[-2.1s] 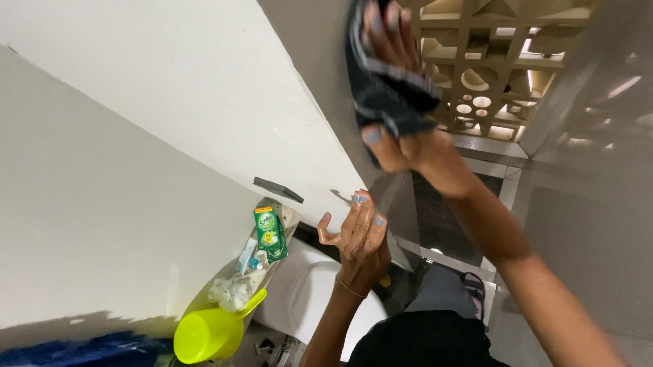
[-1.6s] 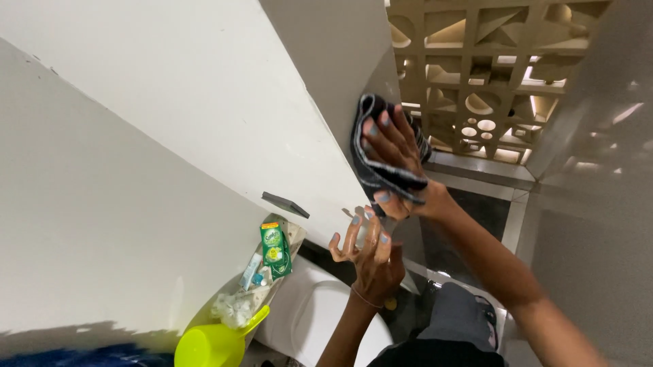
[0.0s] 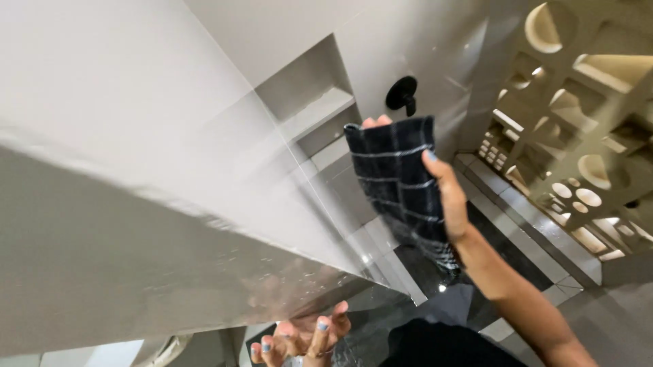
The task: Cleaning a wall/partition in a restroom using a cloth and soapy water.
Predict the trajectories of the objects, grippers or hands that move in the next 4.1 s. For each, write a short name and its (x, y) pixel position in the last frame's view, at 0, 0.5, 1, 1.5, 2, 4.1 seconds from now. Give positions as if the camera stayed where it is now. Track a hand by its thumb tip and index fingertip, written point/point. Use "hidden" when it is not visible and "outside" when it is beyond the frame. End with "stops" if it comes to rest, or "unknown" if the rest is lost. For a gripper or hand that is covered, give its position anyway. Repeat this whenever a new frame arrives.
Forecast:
black checked cloth: (401, 189) (418, 127) (383, 126) (366, 245) (327, 143) hidden
right hand: (423, 150)/(380, 117) (426, 81)/(391, 78) (396, 94)/(363, 112) (397, 304)/(383, 310) (324, 196)/(209, 164) unknown

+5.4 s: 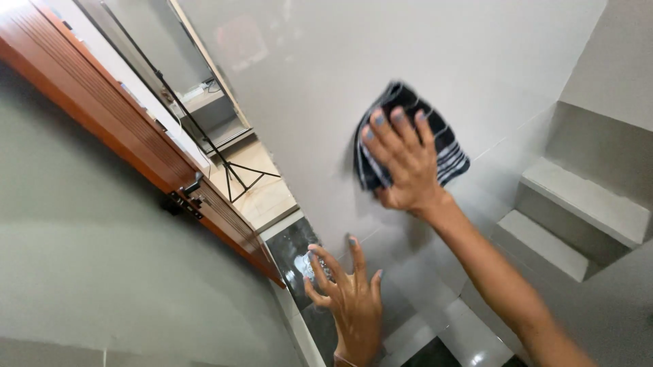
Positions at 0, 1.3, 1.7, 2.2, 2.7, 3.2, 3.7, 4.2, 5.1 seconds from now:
black checked cloth: (410, 138) (531, 74) (486, 42) (549, 31) outside (591, 20) (557, 86) (509, 60) (380, 134)
left hand: (378, 274)/(351, 239) (372, 256)/(353, 234) stops
right hand: (372, 177)/(371, 126) (518, 75)/(537, 42) (453, 71)/(449, 2) (558, 3)/outside outside outside (562, 69)/(586, 37) (492, 56)/(524, 8) (348, 157)/(357, 98)

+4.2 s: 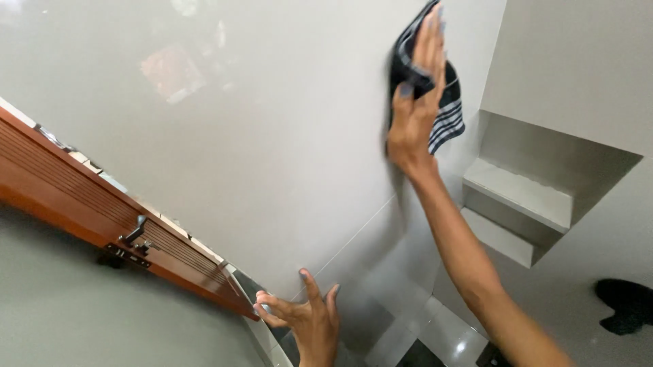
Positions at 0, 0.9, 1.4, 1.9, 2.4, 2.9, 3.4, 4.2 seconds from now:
black checked cloth: (424, 87) (307, 178) (346, 178) (303, 277) (353, 205) (373, 234) (367, 251) (431, 148)
left hand: (333, 286)/(303, 272) (329, 294)/(285, 306) (296, 331)/(223, 322) (274, 355)/(224, 319) (297, 350)/(248, 315) (310, 345)/(261, 313) (348, 326)/(312, 299) (338, 286)/(332, 260)
right hand: (408, 85)/(429, 38) (278, 206)/(277, 144) (332, 185)/(339, 134) (285, 310)/(259, 268) (341, 215)/(363, 169) (359, 244)/(367, 210) (351, 270)/(339, 241) (427, 148)/(445, 110)

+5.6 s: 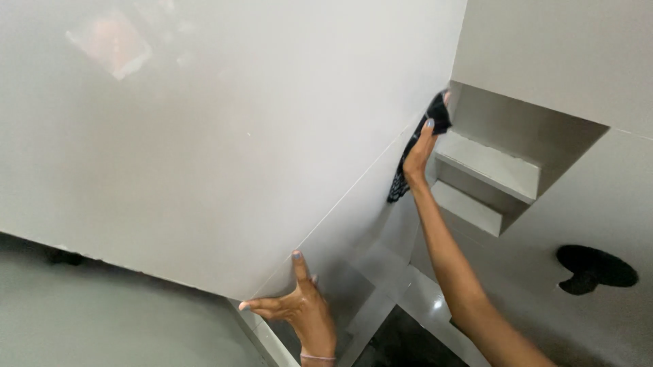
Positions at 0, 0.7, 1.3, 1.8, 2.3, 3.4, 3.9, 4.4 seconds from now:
black checked cloth: (423, 138) (422, 155) (421, 129) (366, 198) (319, 273) (308, 231) (348, 253) (343, 251)
left hand: (308, 280)/(299, 252) (310, 276)/(302, 249) (306, 277)/(300, 254) (298, 285)/(298, 259) (281, 340)/(221, 336) (232, 353)/(205, 319) (281, 324)/(241, 313) (306, 302)/(318, 289)
right hand: (430, 119)/(444, 96) (432, 138)/(423, 130) (422, 121)/(433, 99) (362, 191)/(387, 160) (301, 300)/(286, 276) (286, 295)/(272, 266) (343, 244)/(341, 234) (346, 245)/(360, 219)

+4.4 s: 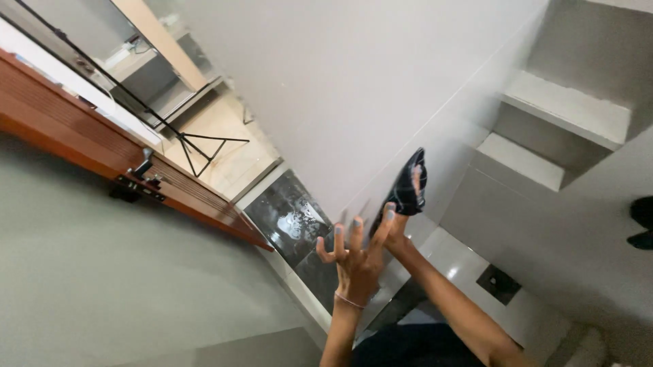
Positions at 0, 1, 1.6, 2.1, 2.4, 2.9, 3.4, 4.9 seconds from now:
black checked cloth: (405, 189) (481, 99) (457, 143) (470, 138) (453, 155) (459, 165) (468, 116) (411, 210)
left hand: (373, 232)/(388, 219) (373, 216)/(381, 195) (370, 218)/(378, 195) (368, 220)/(372, 197) (371, 220)/(367, 199) (372, 218)/(368, 196) (368, 219)/(386, 191) (348, 347)/(317, 332)
right hand: (411, 182)/(424, 158) (480, 103)/(473, 92) (467, 134)/(461, 128) (477, 133)/(466, 131) (457, 152)/(451, 146) (455, 158)/(455, 156) (445, 142)/(444, 118) (402, 217)/(382, 229)

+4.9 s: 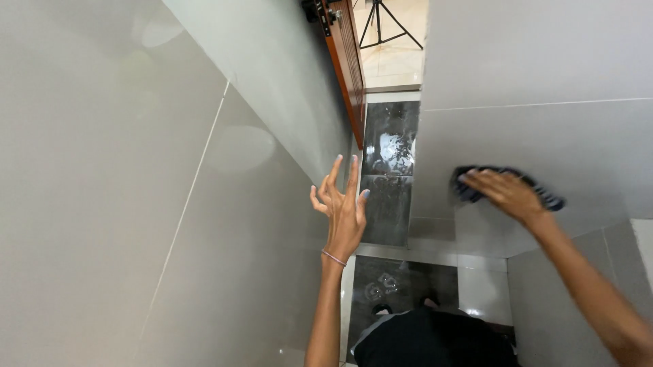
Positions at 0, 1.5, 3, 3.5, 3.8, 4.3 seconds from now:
black checked cloth: (502, 186) (429, 168) (404, 214) (361, 165) (396, 144) (414, 142)
left hand: (365, 192)/(358, 161) (331, 218)/(331, 194) (395, 209)/(384, 178) (368, 171)/(372, 177) (402, 164)/(408, 150) (411, 158)/(417, 142)
right hand: (488, 186)/(462, 177) (394, 171)/(392, 155) (424, 197)/(418, 193) (436, 193)/(431, 185) (455, 203)/(452, 194) (475, 220)/(472, 210)

